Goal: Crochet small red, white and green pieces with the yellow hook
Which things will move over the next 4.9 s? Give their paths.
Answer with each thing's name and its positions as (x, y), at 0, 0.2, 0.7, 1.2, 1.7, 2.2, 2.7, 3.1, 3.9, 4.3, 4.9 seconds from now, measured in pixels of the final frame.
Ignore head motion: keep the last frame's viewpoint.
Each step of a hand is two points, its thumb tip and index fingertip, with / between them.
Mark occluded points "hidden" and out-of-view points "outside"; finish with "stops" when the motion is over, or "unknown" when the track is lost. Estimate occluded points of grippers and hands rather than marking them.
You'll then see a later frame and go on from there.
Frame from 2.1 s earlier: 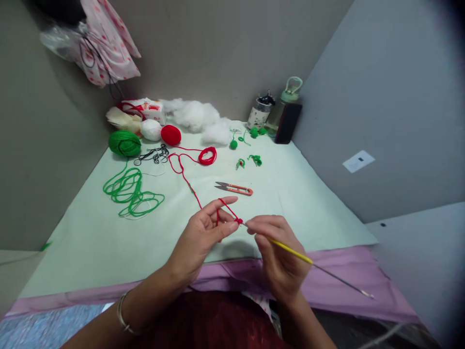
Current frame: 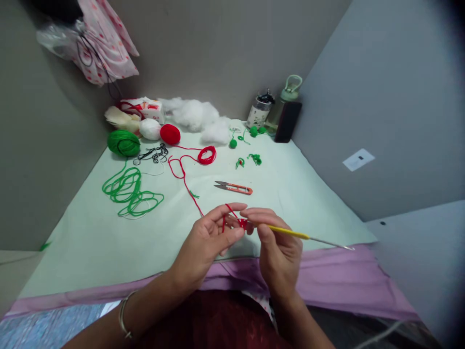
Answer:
yellow crochet hook: (291, 233) (293, 240) (299, 227) (287, 251) (288, 230) (288, 256) (293, 249) (301, 256) (281, 256) (298, 228) (298, 240)
left hand: (248, 225)/(245, 205) (248, 223)/(245, 204) (240, 215)/(242, 207) (250, 220)/(246, 203) (250, 221)/(247, 203) (247, 218)/(249, 207) (249, 223)/(246, 202) (243, 220)/(239, 200) (248, 220)/(244, 203) (242, 218)/(241, 207) (242, 216)/(243, 207)
right hand: (260, 222)/(249, 221) (254, 229)/(244, 223) (278, 220)/(268, 221) (251, 228)/(243, 221) (258, 220)/(250, 220) (256, 229)/(251, 221) (257, 226)/(250, 221) (259, 235)/(248, 227) (248, 233)/(238, 224) (275, 223)/(266, 222) (264, 226)/(256, 220)

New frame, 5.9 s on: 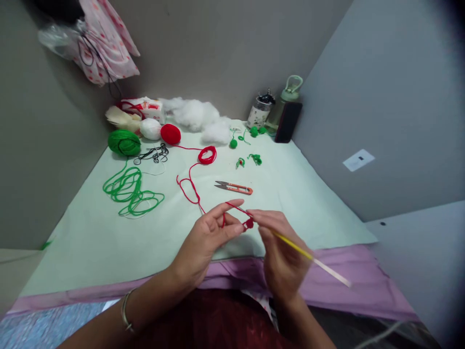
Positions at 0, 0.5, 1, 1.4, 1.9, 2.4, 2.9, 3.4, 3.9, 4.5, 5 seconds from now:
yellow crochet hook: (294, 246) (273, 277) (293, 234) (291, 251) (288, 240) (292, 229) (289, 222) (304, 239) (260, 269) (291, 233) (288, 221)
right hand: (257, 224)/(250, 218) (249, 239)/(235, 229) (260, 222)/(251, 221) (258, 231)/(250, 223) (251, 227)/(242, 222) (262, 223)/(252, 221) (269, 221)/(257, 221) (267, 228)/(256, 223) (245, 236)/(236, 226) (257, 225)/(249, 221) (268, 218)/(261, 219)

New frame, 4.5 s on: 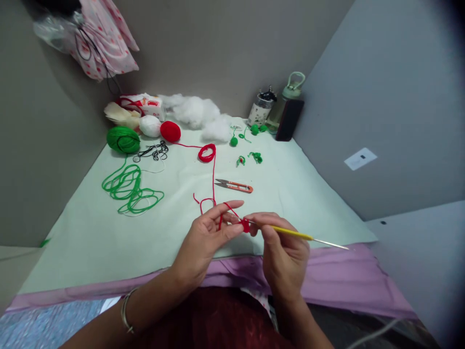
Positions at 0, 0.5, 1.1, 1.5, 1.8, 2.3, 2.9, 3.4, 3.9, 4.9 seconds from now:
yellow crochet hook: (293, 233) (290, 220) (270, 228) (268, 231) (266, 227) (266, 228) (268, 223) (270, 222) (268, 227) (283, 229)
small red crochet piece with yarn: (246, 226) (243, 226) (242, 225) (241, 223) (241, 224) (242, 221) (247, 220) (247, 212) (242, 211) (238, 218)
left hand: (249, 222)/(244, 202) (248, 219)/(245, 204) (240, 219)/(241, 206) (238, 219)/(239, 203) (241, 220)/(241, 204) (243, 219)/(242, 205) (250, 228)/(250, 203) (240, 217)/(240, 194) (240, 208)/(233, 185) (239, 218)/(232, 186)
right hand: (258, 223)/(250, 220) (270, 217)/(262, 217) (244, 222)/(248, 220) (240, 221)/(245, 221) (241, 221)/(247, 220) (243, 219)/(249, 219) (247, 216)/(255, 219) (247, 211)/(255, 214) (244, 215)/(250, 215) (253, 219)/(248, 215)

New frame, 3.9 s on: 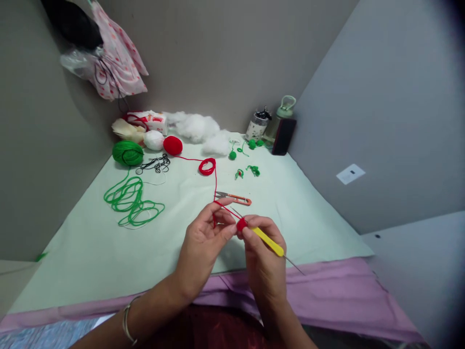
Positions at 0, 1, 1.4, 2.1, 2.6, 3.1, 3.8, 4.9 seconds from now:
yellow crochet hook: (267, 240) (281, 242) (281, 265) (289, 291) (287, 297) (297, 259) (290, 264) (262, 284)
small red crochet piece with yarn: (241, 225) (238, 231) (239, 236) (236, 237) (238, 238) (235, 235) (239, 237) (238, 236)
left hand: (240, 222)/(233, 200) (239, 231)/(232, 200) (242, 232)/(238, 206) (239, 230)/(238, 209) (241, 234)/(239, 208) (239, 230)/(238, 210) (242, 229)/(242, 214) (243, 234)/(235, 207)
right hand: (244, 228)/(249, 228) (252, 233)/(247, 229) (247, 238)/(240, 233) (252, 255)/(239, 246) (248, 256)/(239, 243) (264, 243)/(256, 239) (255, 243)/(247, 235) (247, 245)/(237, 238)

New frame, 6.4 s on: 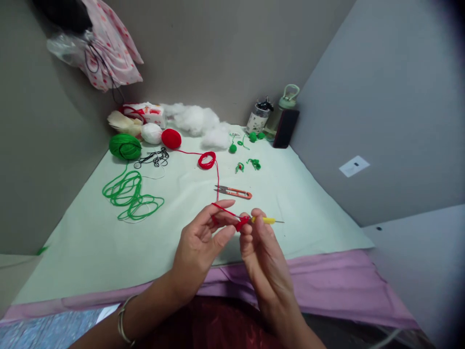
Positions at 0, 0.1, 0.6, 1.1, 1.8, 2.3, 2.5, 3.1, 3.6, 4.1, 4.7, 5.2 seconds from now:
yellow crochet hook: (264, 220) (266, 221) (275, 217) (301, 256) (252, 283) (284, 243) (267, 268) (287, 232) (289, 228) (284, 225) (263, 283) (290, 244)
small red crochet piece with yarn: (242, 223) (242, 222) (237, 226) (237, 228) (240, 231) (242, 232) (237, 226) (235, 230) (232, 228) (242, 233) (242, 230) (239, 229)
left hand: (240, 224)/(234, 204) (241, 224)/(234, 204) (235, 220)/(235, 204) (232, 226)/(234, 210) (242, 228)/(239, 204) (246, 230)/(244, 207) (244, 225)/(241, 205) (240, 223)/(237, 203) (237, 219)/(238, 200) (245, 226)/(242, 200) (243, 224)/(240, 205) (244, 226)/(240, 205)
right hand: (258, 214)/(252, 212) (258, 215)/(252, 213) (264, 213)/(256, 216) (260, 238)/(250, 234) (242, 242)/(232, 234) (255, 228)/(247, 228) (243, 236)/(236, 227) (261, 228)/(253, 226) (269, 224)/(259, 226) (263, 221)/(254, 222) (247, 242)/(234, 233) (251, 232)/(242, 228)

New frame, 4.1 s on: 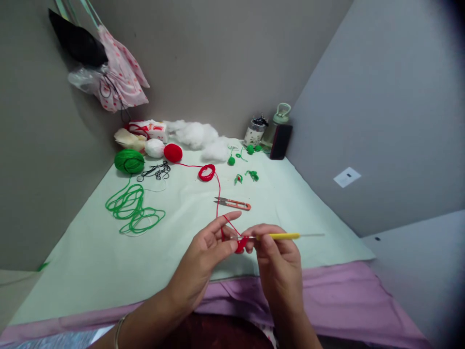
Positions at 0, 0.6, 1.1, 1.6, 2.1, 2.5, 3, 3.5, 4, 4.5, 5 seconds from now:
yellow crochet hook: (280, 237) (262, 296) (287, 255) (290, 248) (291, 256) (265, 285) (283, 240) (294, 250) (279, 246) (284, 229) (282, 227)
small red crochet piece with yarn: (241, 245) (241, 242) (238, 241) (231, 240) (231, 241) (239, 235) (234, 250) (233, 243) (241, 247) (271, 243) (257, 240)
left hand: (243, 238)/(241, 212) (241, 236)/(239, 217) (243, 239)/(239, 218) (237, 232)/(236, 219) (237, 235)/(238, 221) (245, 241)/(238, 215) (237, 241)/(240, 218) (236, 237)/(237, 221) (242, 242)/(231, 214) (193, 205)/(198, 200) unknown
right hand: (260, 233)/(252, 234) (246, 254)/(233, 245) (250, 244)/(240, 240) (266, 238)/(259, 237) (260, 241)/(253, 236) (245, 250)/(238, 241) (263, 240)/(252, 239) (269, 245)/(258, 244) (255, 240)/(246, 239) (283, 225)/(272, 228) (274, 226)/(265, 229)

